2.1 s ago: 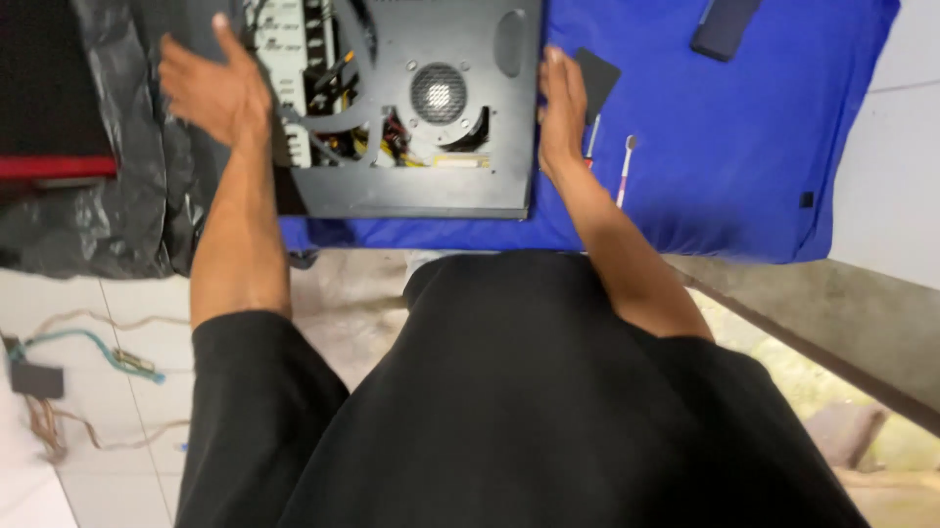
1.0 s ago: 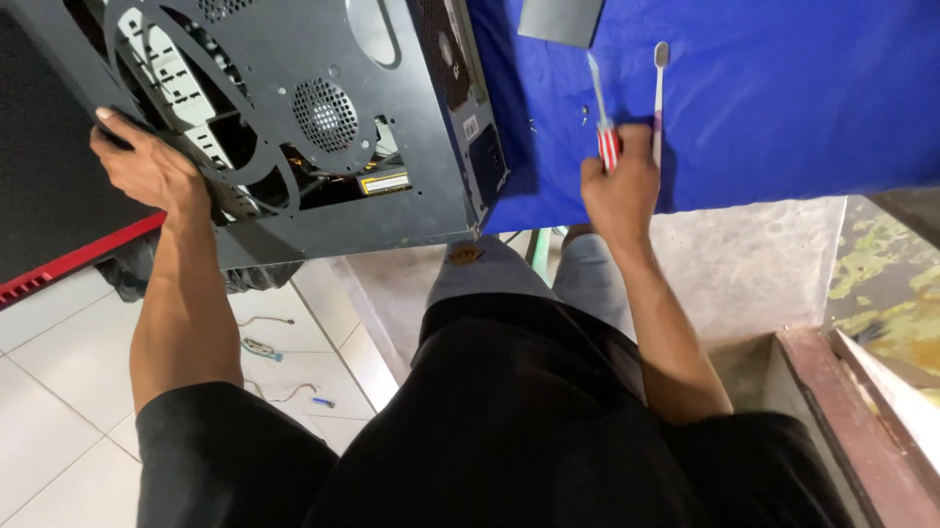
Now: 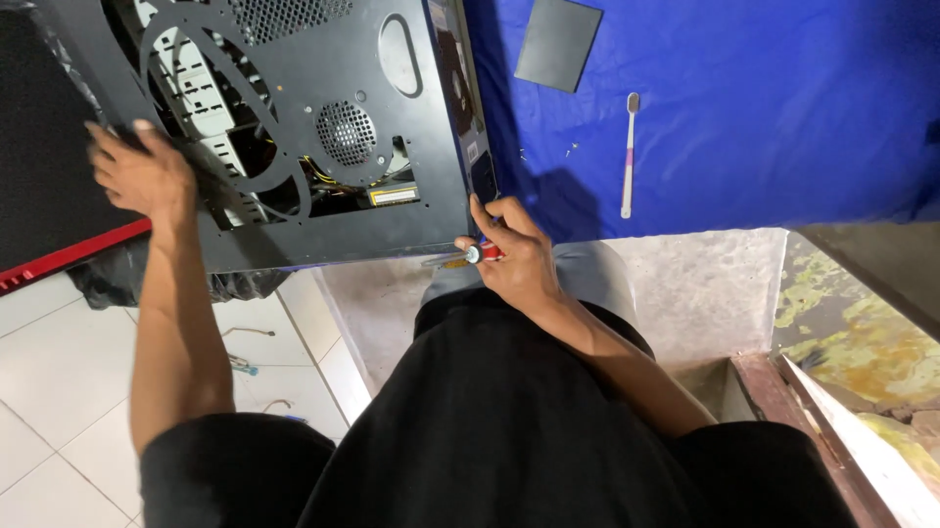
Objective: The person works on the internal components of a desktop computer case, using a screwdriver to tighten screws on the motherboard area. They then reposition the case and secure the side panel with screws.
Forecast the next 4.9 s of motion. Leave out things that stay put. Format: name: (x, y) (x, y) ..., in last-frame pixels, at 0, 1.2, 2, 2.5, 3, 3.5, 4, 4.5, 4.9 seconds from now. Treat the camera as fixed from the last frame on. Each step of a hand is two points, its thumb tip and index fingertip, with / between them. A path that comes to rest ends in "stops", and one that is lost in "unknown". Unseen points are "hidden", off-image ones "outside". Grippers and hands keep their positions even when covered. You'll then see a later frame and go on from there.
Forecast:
dark grey computer case: (294, 125) (403, 184) stops
flag-patterned screwdriver: (482, 254) (597, 155) (601, 191) (615, 196) (609, 203) (600, 220) (563, 208) (552, 216) (551, 213)
small metal screw: hidden hidden (511, 248) (526, 237) (527, 246) (520, 246) (485, 215) (481, 221) (477, 218)
left hand: (160, 132)/(105, 119) (427, 210)/(380, 192) (517, 251)/(508, 249) (521, 245)/(516, 237) (521, 249)/(518, 243) (519, 246)/(515, 237) (475, 226)/(422, 207) (475, 230)/(425, 209) (455, 249)/(425, 217)
right hand: (459, 236)/(468, 197) (564, 169)/(572, 168) (620, 213)/(592, 182) (645, 198)/(620, 181) (639, 202)/(614, 191) (622, 218)/(596, 210) (588, 209)/(569, 197) (578, 216)/(559, 203) (578, 214)/(559, 201)

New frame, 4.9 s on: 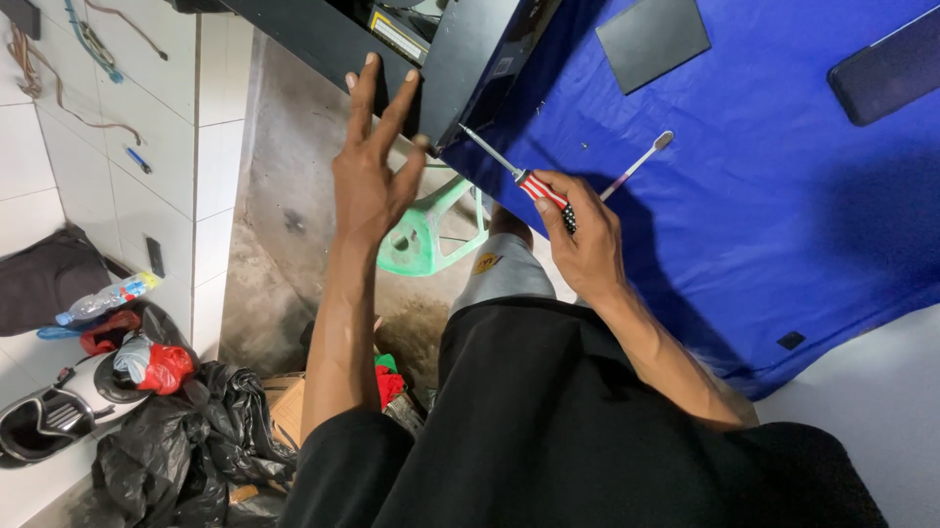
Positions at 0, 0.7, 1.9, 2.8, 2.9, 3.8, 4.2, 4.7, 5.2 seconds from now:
flag-patterned screwdriver: (526, 180) (523, 176) (546, 219) (553, 216) (555, 215) outside outside outside (604, 145)
small metal screw: (461, 126) (464, 126) (467, 179) (476, 167) (478, 166) hidden hidden hidden (518, 97)
left hand: (418, 135)/(415, 81) (423, 135)/(399, 75) (457, 180)/(457, 167) (467, 164)/(460, 147) (469, 163)/(462, 145) outside outside outside (500, 69)/(554, 73)
right hand: (544, 199)/(539, 174) (541, 195)/(536, 170) (558, 233)/(551, 210) (564, 231)/(557, 206) (565, 231)/(557, 206) outside outside outside (623, 161)/(616, 124)

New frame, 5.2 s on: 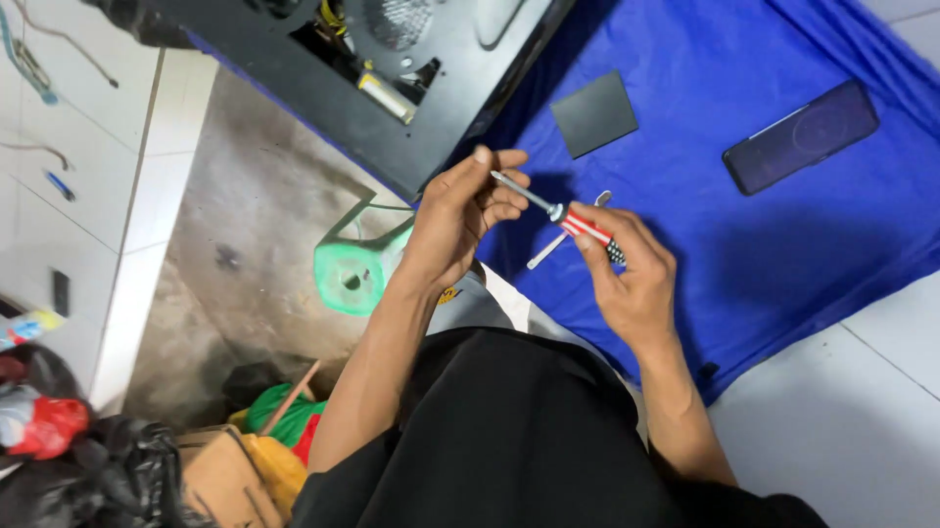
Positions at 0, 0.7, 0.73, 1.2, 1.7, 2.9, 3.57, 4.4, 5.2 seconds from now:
flag-patterned screwdriver: (564, 217) (480, 277) (478, 278) (494, 287) (506, 290) (526, 288) (511, 287) (489, 248) (504, 225)
small metal screw: (495, 175) (413, 235) (413, 236) (428, 235) (446, 213) (454, 224) (440, 213) (430, 208) (448, 179)
left hand: (479, 150)/(520, 155) (424, 251)/(437, 215) (425, 250)/(437, 216) (427, 236)/(424, 207) (435, 212)/(432, 188) (451, 223)/(440, 193) (443, 222)/(439, 178) (437, 195)/(393, 147) (424, 200)/(407, 149)
right hand: (578, 230)/(573, 202) (497, 291)/(487, 268) (495, 292)/(485, 268) (508, 303)/(502, 275) (523, 311)/(519, 283) (540, 310)/(535, 285) (530, 303)/(524, 274) (502, 259)/(495, 241) (518, 241)/(516, 218)

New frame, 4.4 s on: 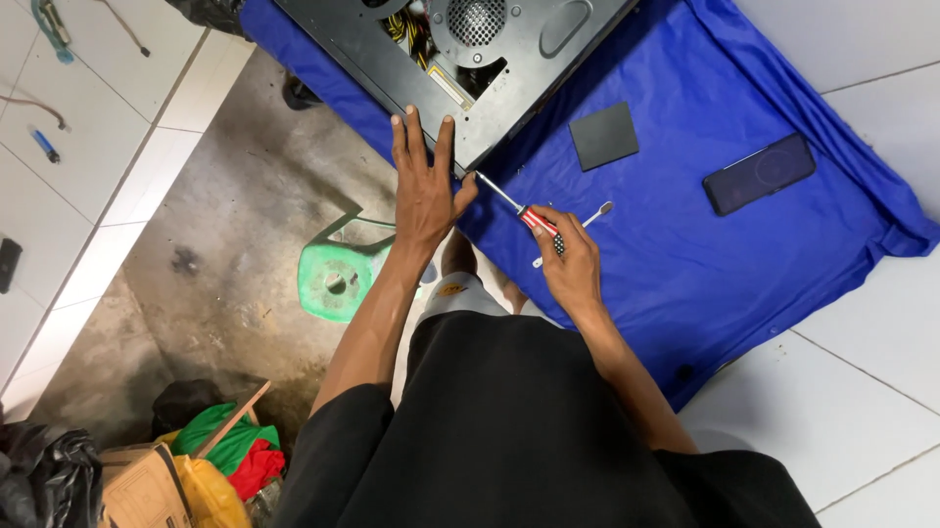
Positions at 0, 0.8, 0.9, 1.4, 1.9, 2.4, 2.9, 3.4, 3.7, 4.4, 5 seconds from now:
flag-patterned screwdriver: (526, 214) (542, 194) (542, 195) (546, 187) (544, 187) (544, 184) (542, 183) (537, 187) (544, 181) stops
small metal screw: (477, 173) (499, 147) (500, 147) (505, 145) (500, 146) (499, 143) (497, 142) (494, 146) (497, 144) stops
left hand: (475, 171)/(450, 117) (463, 173)/(461, 121) (463, 173)/(461, 121) (466, 174)/(459, 121) (491, 155)/(459, 92) (490, 152)/(457, 107) (492, 151)/(460, 106) (492, 141)/(455, 94) stops
right hand: (537, 226)/(533, 208) (554, 208)/(552, 190) (553, 207)/(551, 189) (554, 205)/(554, 184) (553, 201)/(553, 185) (553, 197)/(558, 188) (547, 202)/(563, 184) (545, 201)/(548, 196) (556, 194)/(556, 181) (551, 191)/(554, 179) (546, 186)/(552, 167)

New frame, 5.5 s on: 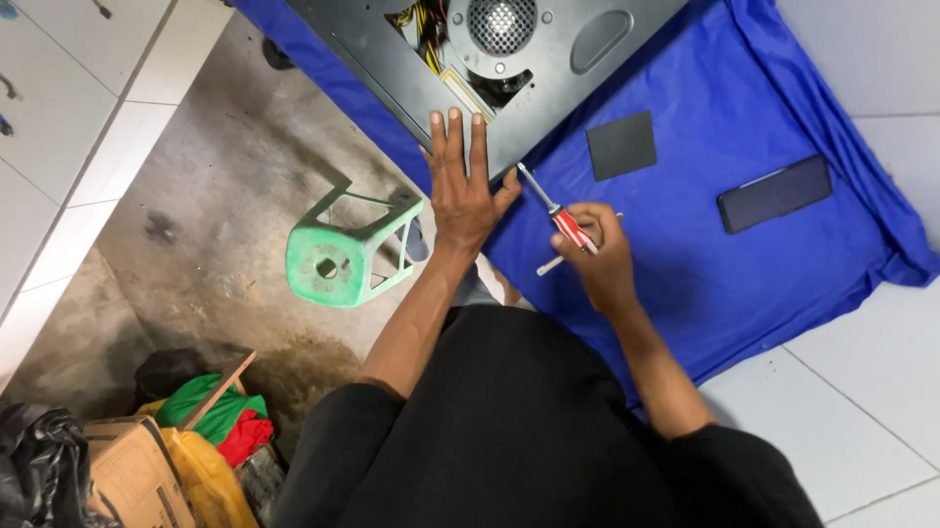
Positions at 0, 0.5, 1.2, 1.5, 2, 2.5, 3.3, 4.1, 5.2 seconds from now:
left hand: (515, 162)/(479, 117) (516, 169)/(479, 122) (517, 170)/(441, 122) stops
right hand: (559, 230)/(568, 210) (571, 221)/(558, 219) (580, 212)/(571, 213) (561, 220)/(572, 203) (563, 229)/(574, 207) (562, 220)/(560, 210) (555, 227)/(568, 206) (565, 216)/(561, 215) (565, 213)/(562, 205)

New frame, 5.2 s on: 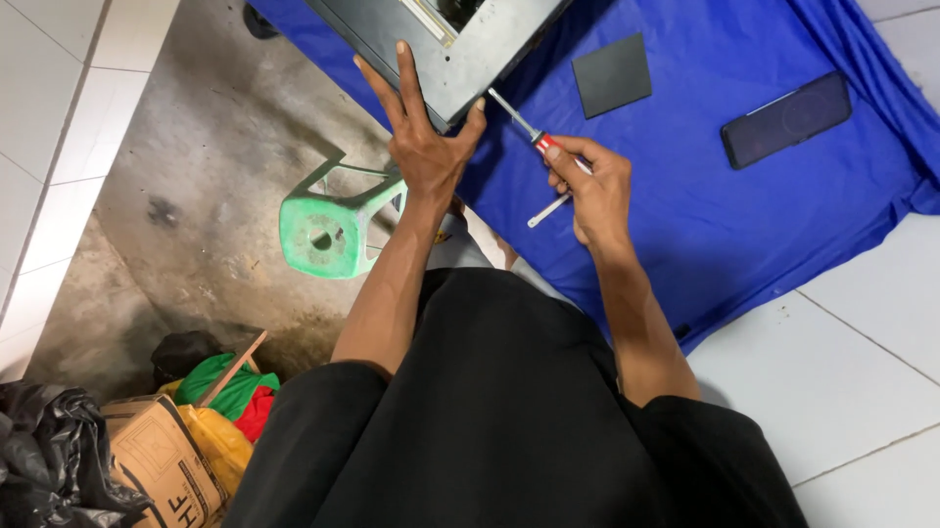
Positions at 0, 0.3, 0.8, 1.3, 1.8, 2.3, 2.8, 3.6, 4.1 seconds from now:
flag-patterned screwdriver: (542, 141) (541, 145) (572, 172) (592, 200) (597, 202) (587, 197) (537, 148) stops
left hand: (484, 100)/(405, 53) (484, 105)/(403, 51) (486, 100)/(435, 43) (483, 99)/(434, 45) (535, 168)/(533, 163) (552, 169)/(548, 160) (485, 105)/(418, 28) (475, 105)/(413, 28) (474, 102)/(412, 26)
right hand: (547, 150)/(545, 143) (551, 154)/(547, 144) (576, 185)/(576, 171) (596, 220)/(599, 201) (597, 224)/(604, 204) (590, 216)/(597, 190) (543, 171)/(545, 146) (537, 169)/(540, 145) (549, 160)/(549, 135)

